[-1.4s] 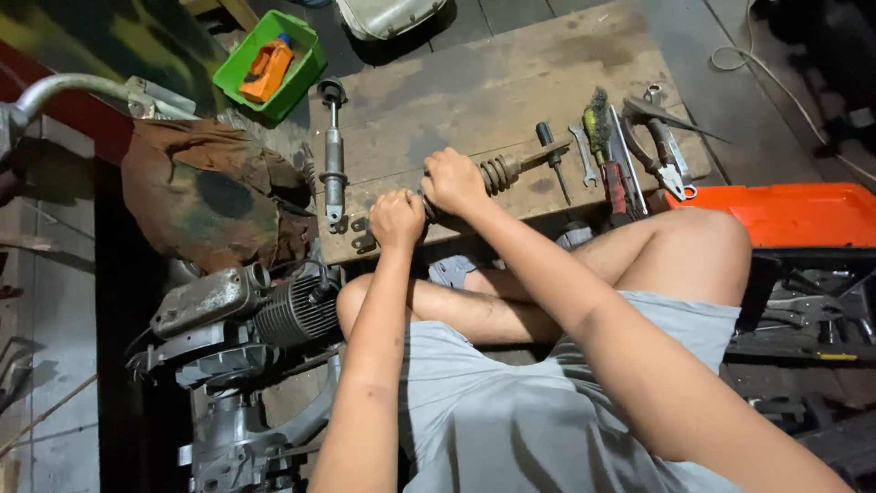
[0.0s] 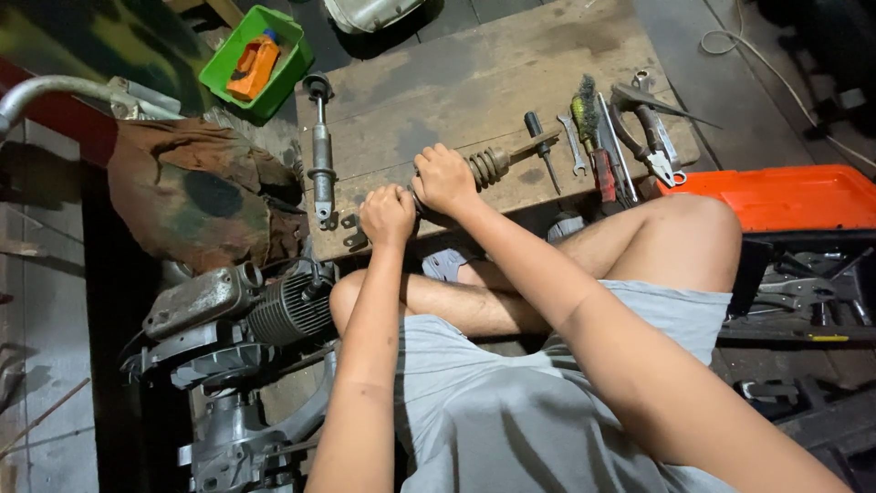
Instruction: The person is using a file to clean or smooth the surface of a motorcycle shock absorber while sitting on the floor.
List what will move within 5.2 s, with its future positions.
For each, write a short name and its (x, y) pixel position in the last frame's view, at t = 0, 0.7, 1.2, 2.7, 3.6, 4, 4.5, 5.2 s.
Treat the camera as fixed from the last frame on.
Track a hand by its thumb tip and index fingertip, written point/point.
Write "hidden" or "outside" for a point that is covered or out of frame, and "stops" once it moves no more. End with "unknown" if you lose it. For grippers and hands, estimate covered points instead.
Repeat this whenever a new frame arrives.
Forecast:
right hand: (416, 175)/(422, 168) (416, 175)/(422, 169) (417, 175)/(422, 170) (417, 171)/(424, 160) (414, 152)/(427, 154) (413, 149)/(425, 154) (407, 162)/(424, 162) (412, 160)/(427, 157)

